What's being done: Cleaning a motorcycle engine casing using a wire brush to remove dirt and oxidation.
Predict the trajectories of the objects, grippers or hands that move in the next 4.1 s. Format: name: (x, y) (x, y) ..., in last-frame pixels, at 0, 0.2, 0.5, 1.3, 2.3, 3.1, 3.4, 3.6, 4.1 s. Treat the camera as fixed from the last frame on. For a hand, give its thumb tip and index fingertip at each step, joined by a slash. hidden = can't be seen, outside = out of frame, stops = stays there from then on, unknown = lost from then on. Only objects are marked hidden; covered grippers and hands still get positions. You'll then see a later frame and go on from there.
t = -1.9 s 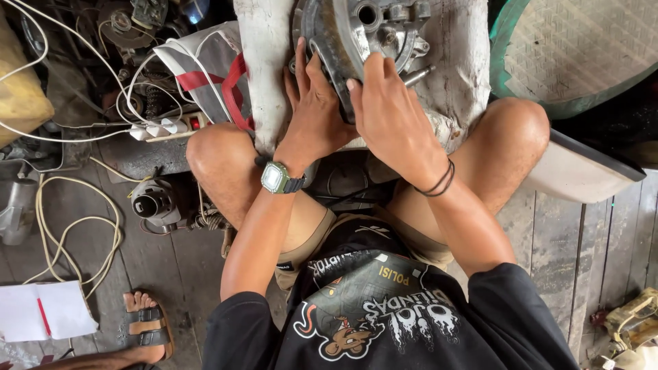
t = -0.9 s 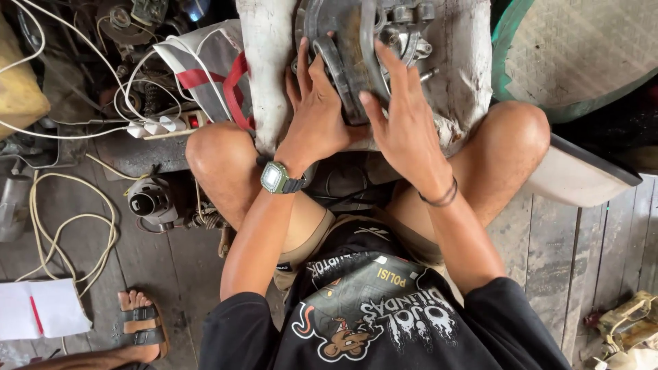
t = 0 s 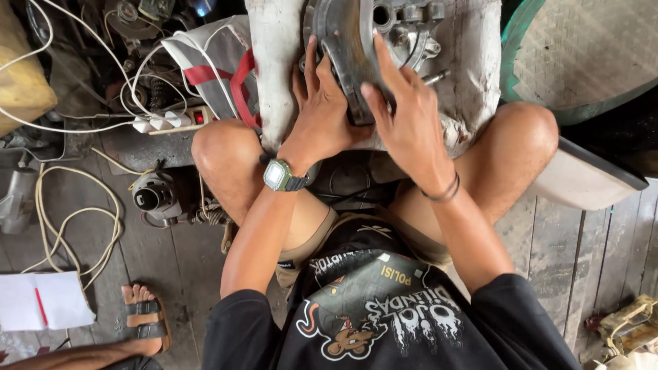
wire brush with red handle: (367, 60) (375, 80) (377, 78) (367, 47) (379, 95) (362, 51) (421, 111) (438, 108) (403, 92)
left hand: (374, 124)/(338, 46) (375, 125)/(335, 43) (369, 115)/(334, 45) (373, 121)/(340, 42) (367, 117)/(331, 49) (369, 122)/(333, 41) (375, 119)/(328, 46) (376, 127)/(333, 41) (296, 49)/(298, 27)
right hand: (367, 88)/(378, 36) (369, 104)/(383, 57) (372, 105)/(387, 58) (363, 71)/(374, 18) (374, 119)/(383, 73) (362, 82)/(375, 24) (409, 134)/(437, 87) (427, 129)/(449, 88) (411, 145)/(435, 101)

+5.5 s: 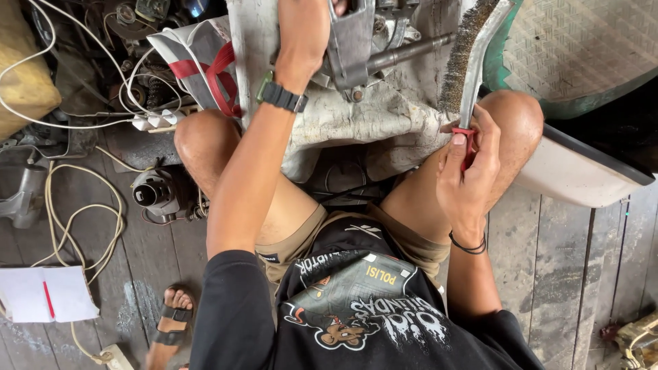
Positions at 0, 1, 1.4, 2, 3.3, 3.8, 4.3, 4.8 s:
wire brush with red handle: (468, 90) (499, 48) (483, 72) (467, 93) (381, 94) (381, 88) (373, 73) (378, 59)
left hand: outside/(337, 8) outside/(345, 2) outside/(347, 4) (379, 86)/outside (372, 110)/(348, 8) (374, 107)/(345, 7) (375, 105)/(340, 7) (389, 110)/(339, 11)
right hand: (467, 136)/(475, 109) (480, 69)/(496, 35) (465, 97)/(483, 66) (454, 138)/(466, 108) (388, 153)/(396, 105) (387, 145)/(399, 96) (383, 132)/(393, 80) (387, 103)/(391, 52)

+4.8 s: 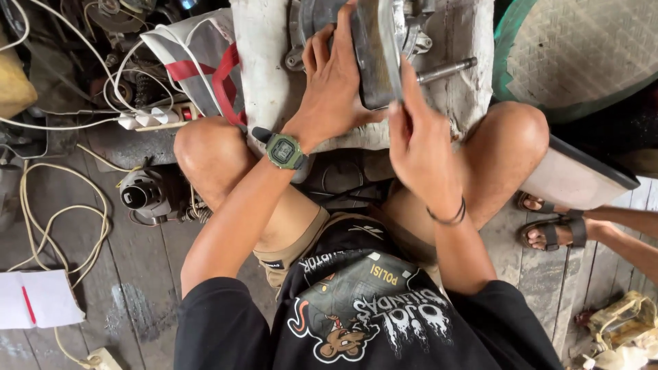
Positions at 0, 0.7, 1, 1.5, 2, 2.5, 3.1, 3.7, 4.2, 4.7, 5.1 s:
wire brush with red handle: (390, 64) (403, 99) (393, 65) (389, 79) (381, 91) (392, 112) (383, 82) (404, 31) (419, 13) (418, 47) (412, 57)
left hand: (392, 111)/(346, 9) (380, 109)/(350, 8) (389, 109)/(348, 12) (376, 110)/(352, 12) (379, 111)/(356, 15) (381, 111)/(361, 15) (385, 104)/(352, 13) (376, 101)/(351, 9) (378, 103)/(348, 9) (381, 104)/(349, 7) (379, 108)/(353, 5)
right hand: (397, 110)/(404, 57) (404, 142)/(414, 101) (394, 109)/(408, 59) (390, 131)/(406, 83) (389, 167)/(399, 110) (395, 171)/(407, 123) (389, 152)/(400, 94) (403, 90)/(423, 28) (414, 77)/(437, 12) (416, 105)/(437, 45) (412, 114)/(429, 58)

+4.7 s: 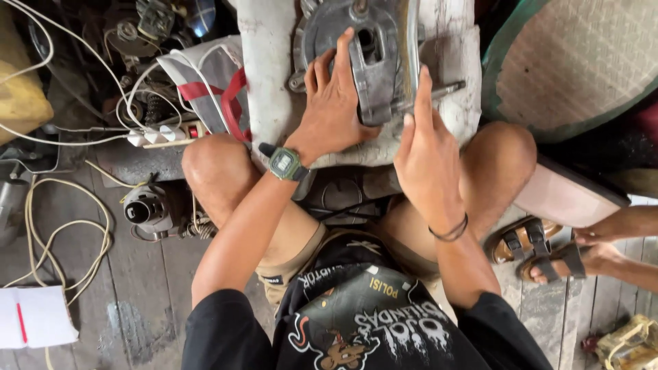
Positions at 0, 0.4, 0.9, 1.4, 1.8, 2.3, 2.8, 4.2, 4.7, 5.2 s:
wire brush with red handle: (410, 72) (405, 81) (393, 63) (393, 71) (387, 66) (390, 58) (389, 54) (375, 61) (375, 64) (382, 73)
right hand: (411, 124)/(428, 70) (406, 132)/(421, 82) (395, 126)/(408, 67) (394, 132)/(408, 74) (392, 130)/(404, 73) (393, 124)/(406, 66) (392, 114)/(404, 57) (383, 126)/(391, 67) (382, 128)/(393, 71) (391, 131)/(398, 76)

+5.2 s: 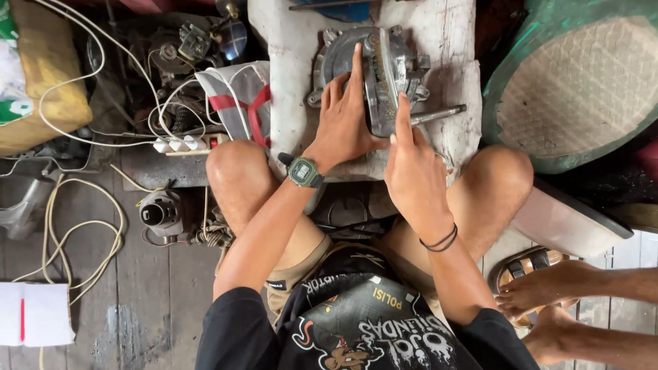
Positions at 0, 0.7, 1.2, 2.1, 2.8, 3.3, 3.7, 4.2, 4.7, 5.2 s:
wire brush with red handle: (391, 92) (406, 135) (410, 128) (403, 99) (400, 121) (406, 128) (411, 108) (410, 101) (405, 107) (408, 110)
right hand: (397, 145)/(405, 95) (406, 186)/(419, 143) (410, 182)/(424, 136) (404, 153)/(417, 104) (400, 175)/(415, 128) (407, 180)/(415, 137) (411, 156)/(421, 111) (412, 152)/(422, 106) (408, 162)/(415, 113) (412, 161)/(420, 115)

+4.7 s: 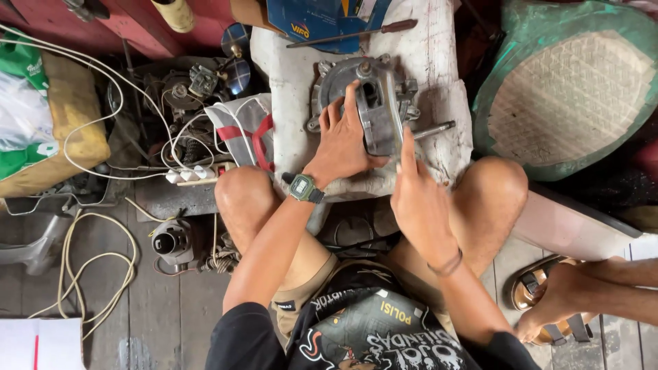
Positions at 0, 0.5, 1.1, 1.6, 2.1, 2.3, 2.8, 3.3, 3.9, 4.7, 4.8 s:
wire brush with red handle: (396, 125) (399, 128) (400, 152) (403, 149) (401, 137) (400, 106) (398, 122) (405, 121) (395, 134) (399, 100) (398, 120)
right hand: (403, 177)/(406, 130) (407, 175)/(410, 132) (406, 203)/(416, 160) (408, 199)/(417, 153) (410, 191)/(413, 147) (409, 158)/(412, 112) (407, 168)/(410, 126) (411, 172)/(416, 126) (407, 190)/(406, 145) (406, 150)/(409, 106) (404, 176)/(408, 128)

